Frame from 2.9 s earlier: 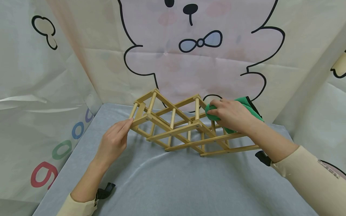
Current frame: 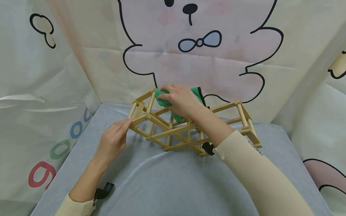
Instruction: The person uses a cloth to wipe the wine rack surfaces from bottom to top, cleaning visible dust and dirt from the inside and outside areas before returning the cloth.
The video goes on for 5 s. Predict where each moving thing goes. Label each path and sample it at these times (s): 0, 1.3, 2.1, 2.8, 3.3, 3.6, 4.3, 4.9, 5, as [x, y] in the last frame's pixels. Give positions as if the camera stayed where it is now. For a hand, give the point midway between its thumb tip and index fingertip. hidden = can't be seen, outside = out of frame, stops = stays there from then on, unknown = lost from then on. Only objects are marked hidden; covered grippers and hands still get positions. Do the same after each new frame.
green cloth: [177, 102] [178, 102] [183, 85] [245, 80] [275, 93] [284, 107] [289, 137] [289, 149] [289, 149]
left hand: [130, 124] [130, 125] [131, 123] [146, 112] [171, 113] [183, 117] [202, 125] [205, 122] [204, 121]
right hand: [164, 103] [164, 106] [179, 89] [238, 76] [270, 87] [277, 96] [286, 125] [285, 138] [286, 138]

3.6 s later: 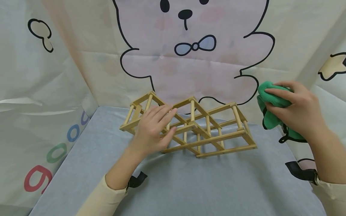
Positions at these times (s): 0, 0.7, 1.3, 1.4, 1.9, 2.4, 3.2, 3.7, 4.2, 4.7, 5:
green cloth: [276, 108] [282, 137] [282, 149] [282, 149] [283, 149] [279, 151] [262, 166] [250, 177] [240, 181] [249, 171] [249, 169]
left hand: [179, 118] [198, 127] [201, 123] [200, 123] [193, 120] [180, 118] [174, 117] stops
right hand: [269, 97] [278, 126] [279, 138] [279, 138] [281, 139] [276, 141] [260, 162] [248, 177] [237, 183] [245, 169] [246, 165]

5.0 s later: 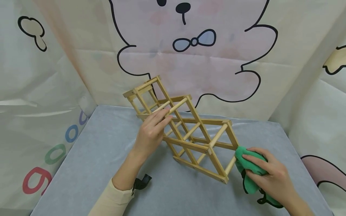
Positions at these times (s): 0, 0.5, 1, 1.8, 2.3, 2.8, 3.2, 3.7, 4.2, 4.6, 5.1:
green cloth: [252, 169] [253, 161] [245, 142] [230, 158] [236, 178] [244, 175] [253, 166] [263, 160] [268, 156] [270, 154] [271, 154]
left hand: [172, 118] [171, 118] [171, 118] [172, 118] [171, 119] [170, 118] [171, 118] [172, 118] [181, 110] [181, 108] [179, 110]
right hand: [248, 165] [250, 157] [240, 134] [225, 160] [232, 182] [240, 178] [248, 166] [258, 157] [263, 152] [266, 150] [265, 149]

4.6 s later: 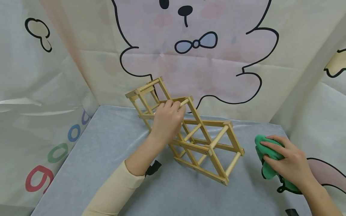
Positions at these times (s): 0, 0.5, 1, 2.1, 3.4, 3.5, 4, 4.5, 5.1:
wooden wine rack: [183, 130] [182, 129] [183, 132] [184, 143] [178, 139] [178, 139] [180, 138] stops
green cloth: [271, 156] [272, 156] [274, 157] [278, 160] [275, 161] stops
left hand: [183, 109] [180, 110] [184, 108] [191, 117] [197, 114] [197, 114] [169, 108] [158, 138] [157, 139]
right hand: [267, 151] [266, 150] [269, 152] [275, 155] [272, 155] stops

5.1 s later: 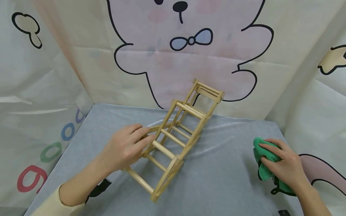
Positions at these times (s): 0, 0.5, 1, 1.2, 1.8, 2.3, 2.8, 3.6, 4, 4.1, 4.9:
wooden wine rack: [175, 134] [172, 126] [172, 121] [172, 121] [172, 121] [172, 122] [178, 123] stops
green cloth: [269, 158] [269, 158] [268, 157] [268, 157] [265, 157] [264, 157] [266, 159] [267, 160] [264, 162] [262, 163] [245, 161]
left hand: [151, 138] [139, 115] [135, 106] [135, 107] [153, 129] [146, 132] [138, 128] [144, 123] [128, 126] [128, 127] [120, 131]
right hand: [265, 154] [264, 152] [264, 152] [263, 152] [260, 151] [260, 152] [262, 153] [262, 153] [260, 158] [259, 159] [242, 160]

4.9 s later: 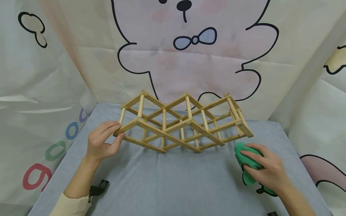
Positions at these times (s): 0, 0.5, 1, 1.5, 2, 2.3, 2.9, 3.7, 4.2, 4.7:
green cloth: [250, 161] [232, 158] [212, 157] [214, 156] [203, 152] [198, 151] [187, 155] [173, 153] [161, 150] [164, 149]
right hand: [247, 160] [229, 159] [209, 163] [202, 159] [191, 155] [185, 154] [172, 156] [158, 156] [145, 153] [149, 149]

